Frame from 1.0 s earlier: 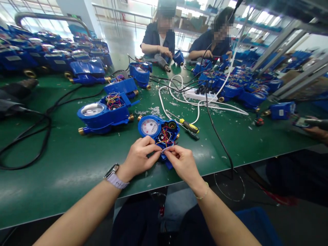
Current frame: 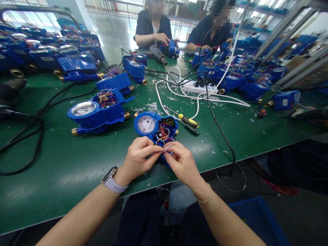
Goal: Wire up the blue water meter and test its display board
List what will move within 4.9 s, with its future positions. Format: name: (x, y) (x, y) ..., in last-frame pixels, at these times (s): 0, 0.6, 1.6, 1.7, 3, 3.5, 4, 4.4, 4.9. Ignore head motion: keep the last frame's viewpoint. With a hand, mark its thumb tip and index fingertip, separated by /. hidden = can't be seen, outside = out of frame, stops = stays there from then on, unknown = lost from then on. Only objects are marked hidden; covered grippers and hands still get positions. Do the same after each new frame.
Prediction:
left hand: (160, 150)/(162, 151) (155, 147)/(157, 147) (162, 152)/(162, 149) (162, 151)/(161, 149) (156, 145)/(156, 149) (159, 149)/(160, 150) (158, 146)/(158, 154) (158, 144)/(157, 149) (163, 153)/(159, 153)

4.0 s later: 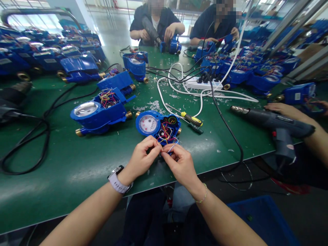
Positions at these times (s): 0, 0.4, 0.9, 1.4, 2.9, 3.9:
left hand: (161, 145)/(161, 154) (160, 144)/(160, 149) (165, 153)/(162, 153) (162, 149)/(163, 153) (165, 150)/(163, 151) (166, 145)/(163, 146)

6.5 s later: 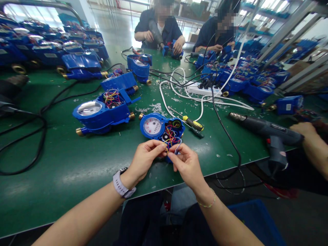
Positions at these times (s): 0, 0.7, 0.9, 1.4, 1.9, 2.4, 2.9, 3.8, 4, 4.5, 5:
left hand: (168, 145)/(167, 147) (169, 147)/(167, 150) (169, 147)/(167, 150) (167, 145)/(165, 148) (173, 153)/(169, 155) stops
right hand: (168, 153)/(170, 152) (165, 154)/(169, 156) (165, 154)/(170, 156) (170, 153)/(171, 153) (174, 149)/(171, 153) (174, 149)/(175, 150) (173, 150)/(173, 153) (171, 152)/(170, 154) (171, 152)/(171, 154) (171, 153)/(173, 156) (172, 153)/(175, 158)

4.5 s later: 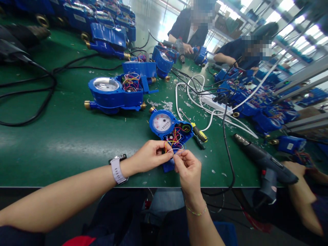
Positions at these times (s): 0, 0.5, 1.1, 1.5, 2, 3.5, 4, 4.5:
blue water meter with colored wires: (171, 131) (170, 130) (171, 130) (171, 130) (170, 130) (170, 133) (174, 134) (178, 131)
dark gray heat gun: (267, 162) (267, 162) (267, 162) (267, 162) (267, 162) (267, 163) (322, 188) outside
left hand: (174, 155)/(171, 157) (175, 155)/(171, 156) (174, 153)/(171, 158) (172, 155)/(170, 157) (171, 155)/(169, 156) (173, 153)/(172, 155) (180, 154)/(178, 154) (183, 146)/(182, 144)
right hand: (174, 155)/(175, 158) (175, 155)/(176, 161) (177, 156)/(174, 156) (176, 154)/(174, 158) (175, 154)/(173, 158) (263, 177)/(269, 183) (277, 190)/(289, 188) (295, 216)/(290, 197)

